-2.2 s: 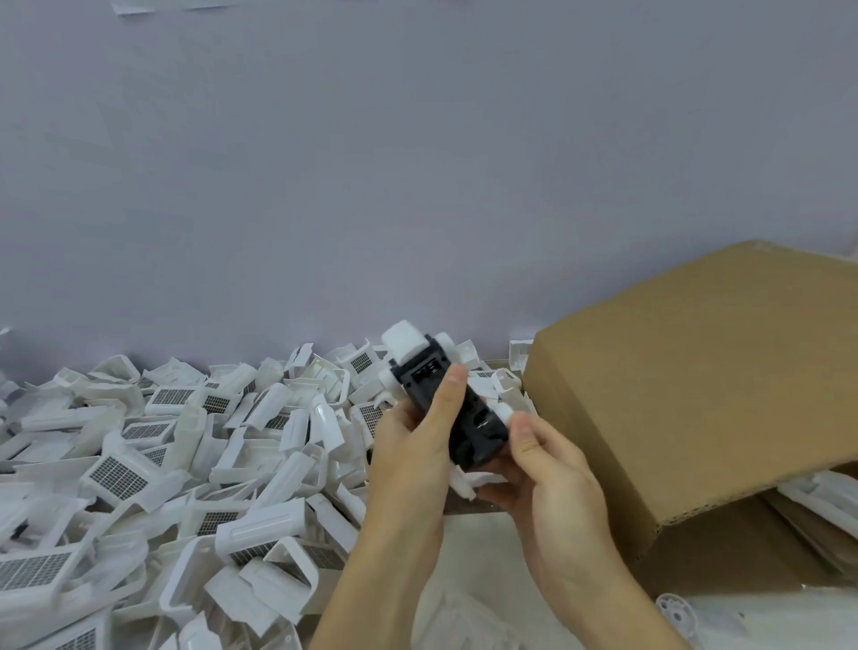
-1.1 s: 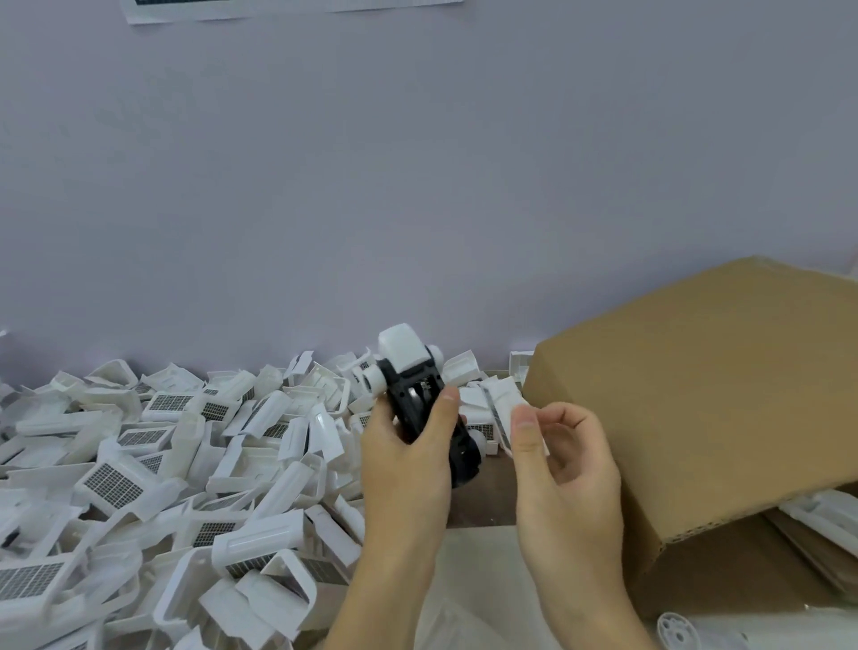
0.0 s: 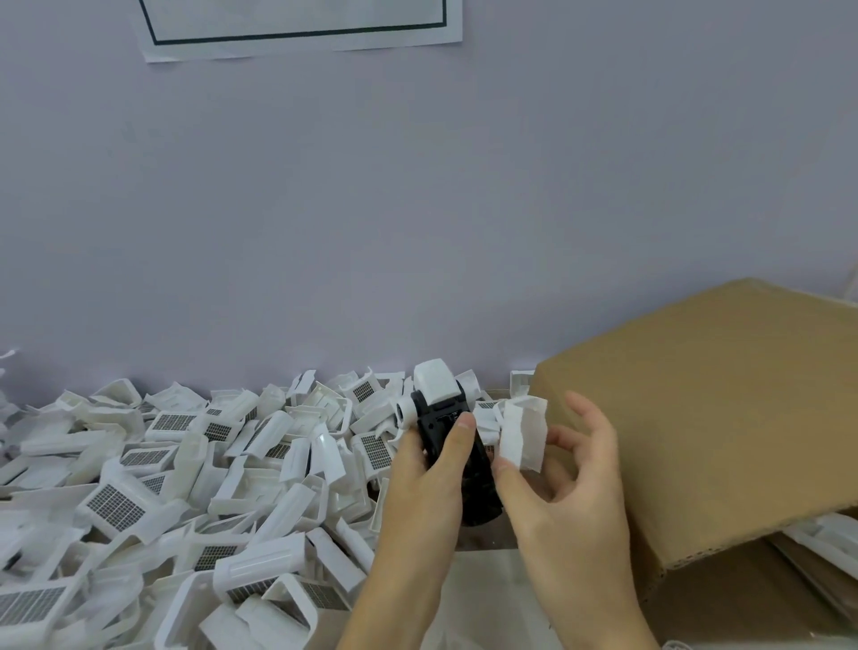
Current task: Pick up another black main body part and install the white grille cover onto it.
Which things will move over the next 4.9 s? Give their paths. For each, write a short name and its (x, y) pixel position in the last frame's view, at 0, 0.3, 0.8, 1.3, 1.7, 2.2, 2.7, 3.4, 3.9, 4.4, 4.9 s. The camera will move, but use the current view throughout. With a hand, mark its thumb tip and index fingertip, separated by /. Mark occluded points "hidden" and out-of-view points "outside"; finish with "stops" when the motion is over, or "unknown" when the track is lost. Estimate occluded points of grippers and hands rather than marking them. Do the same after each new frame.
white grille cover: (523, 433) (528, 441) (513, 459) hidden hidden hidden hidden hidden hidden hidden hidden
left hand: (464, 411)/(470, 409) (443, 410)/(462, 404) (441, 417)/(471, 420) unknown
right hand: (492, 463)/(549, 393) (490, 459)/(545, 420) (475, 473)/(540, 434) unknown

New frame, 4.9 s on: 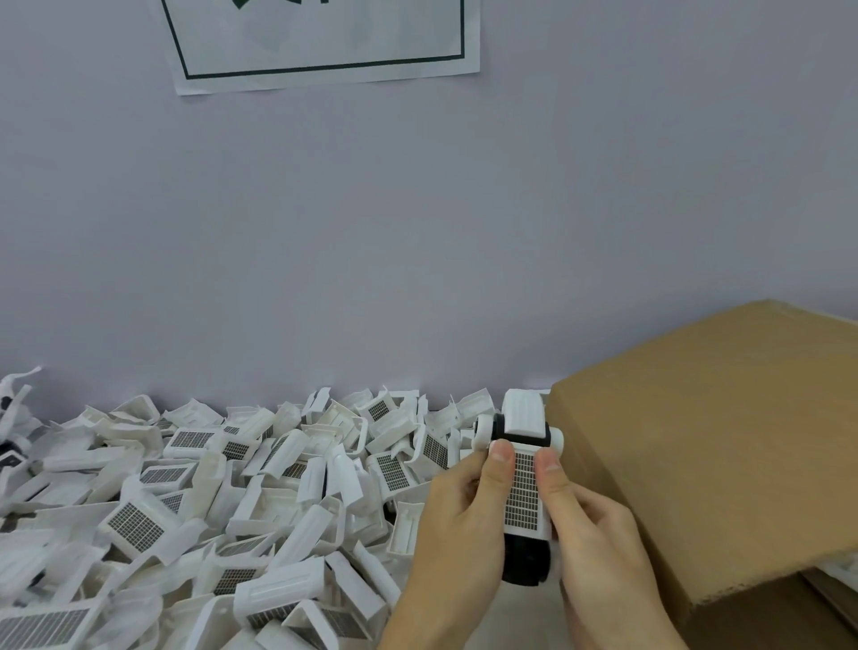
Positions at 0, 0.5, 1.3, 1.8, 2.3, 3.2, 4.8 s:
black robot dog body with white head and legs: hidden hidden hidden hidden (504, 471) (469, 479) (465, 484)
white grille cover: hidden hidden hidden hidden (513, 444) (462, 476) hidden

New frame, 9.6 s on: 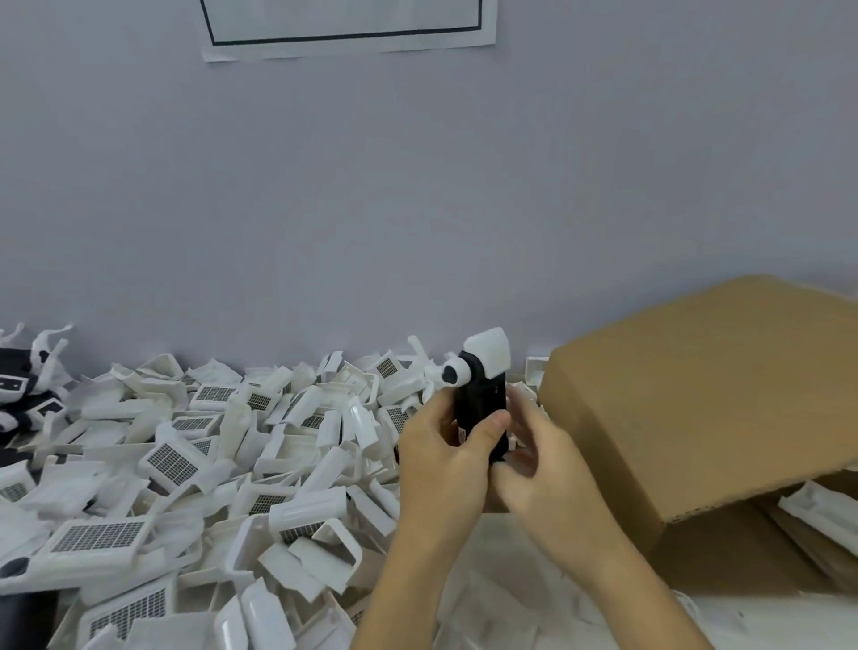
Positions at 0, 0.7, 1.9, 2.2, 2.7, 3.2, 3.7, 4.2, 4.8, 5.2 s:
black robot dog body with white head and legs: (480, 398) (528, 417) (445, 404) (451, 403) (451, 406) (451, 406) (453, 410) (451, 406) (421, 404) (463, 390)
left hand: (501, 412)/(503, 391) (519, 445)/(552, 410) (422, 381)/(455, 376) (436, 384)/(469, 379) (439, 387)/(467, 382) (439, 388)/(464, 381) (439, 388)/(463, 383) (436, 386)/(462, 383) (442, 375)/(443, 390) (462, 374)/(479, 392)
right hand: (487, 458)/(464, 401) (501, 394)/(536, 362) (488, 481)/(447, 406) (458, 437)/(446, 401) (459, 452)/(441, 406) (456, 441)/(445, 405) (456, 447)/(442, 403) (459, 450)/(444, 402) (501, 417)/(488, 368) (512, 391)/(484, 401)

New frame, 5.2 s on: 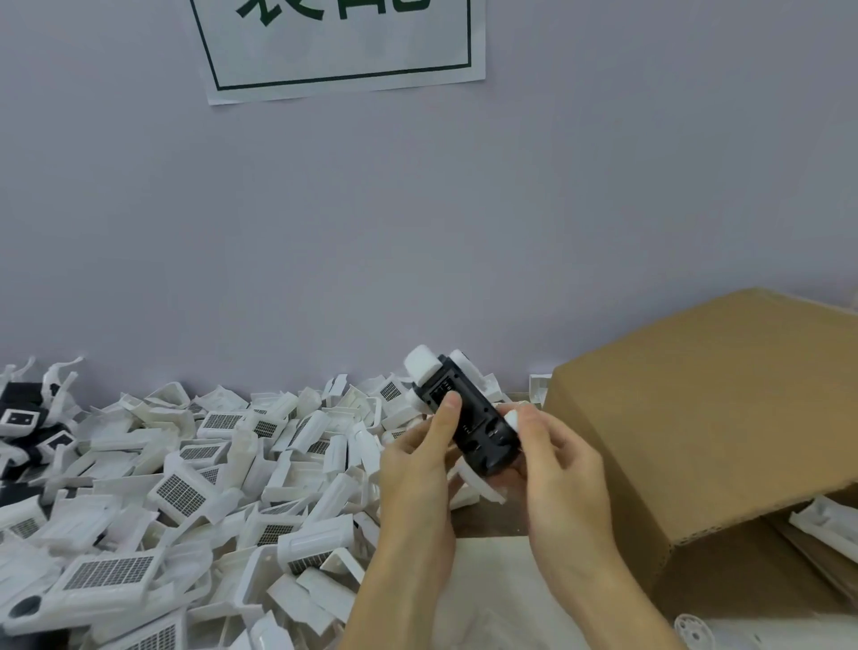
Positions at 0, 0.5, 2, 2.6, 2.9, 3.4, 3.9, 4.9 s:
black robot dog body with white head and legs: (466, 414) (349, 406) (475, 426) (469, 428) (478, 430) (475, 429) (467, 434) (487, 438)
white grille cover: hidden (446, 481) (501, 437) (490, 441) (499, 432) (486, 437) (468, 431) (489, 440)
left hand: (465, 398)/(483, 415) (356, 380)/(365, 374) (463, 410)/(498, 410) (476, 402)/(495, 419) (478, 400)/(507, 415) (487, 407)/(499, 406) (464, 393)/(493, 405) (474, 393)/(498, 414)
right hand: (516, 413)/(488, 425) (461, 512)/(454, 466) (483, 431)/(475, 430) (466, 439)/(474, 440) (472, 429)/(481, 418) (463, 434)/(466, 424) (489, 411)/(462, 438) (492, 398)/(464, 431)

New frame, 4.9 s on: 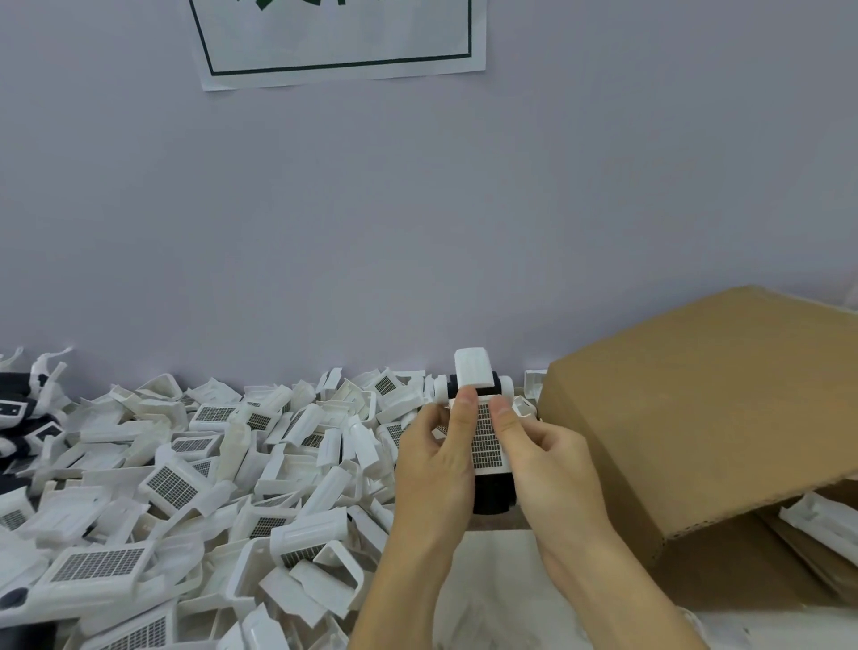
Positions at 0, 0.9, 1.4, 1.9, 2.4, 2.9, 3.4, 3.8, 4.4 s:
black robot dog body with white head and legs: (483, 432) (491, 420) (496, 412) (449, 394) (515, 393) (496, 435) (507, 434) (492, 420) (471, 442)
white grille cover: (484, 434) (489, 417) (496, 408) (453, 389) (522, 381) (518, 418) (523, 421) (490, 410) hidden
left hand: (470, 387)/(494, 408) (482, 402)/(505, 400) (515, 432)/(515, 399) (438, 387)/(461, 384) (381, 389)/(394, 391) (466, 399)/(455, 370) (465, 416)/(460, 379) (433, 404)/(446, 380) (447, 392)/(442, 370)
right hand: (488, 392)/(459, 424) (498, 400)/(468, 418) (513, 395)/(475, 413) (456, 434)/(467, 393) (558, 387)/(538, 428) (522, 423)/(481, 437) (536, 419)/(500, 419) (517, 425)/(530, 371) (484, 450)/(461, 468)

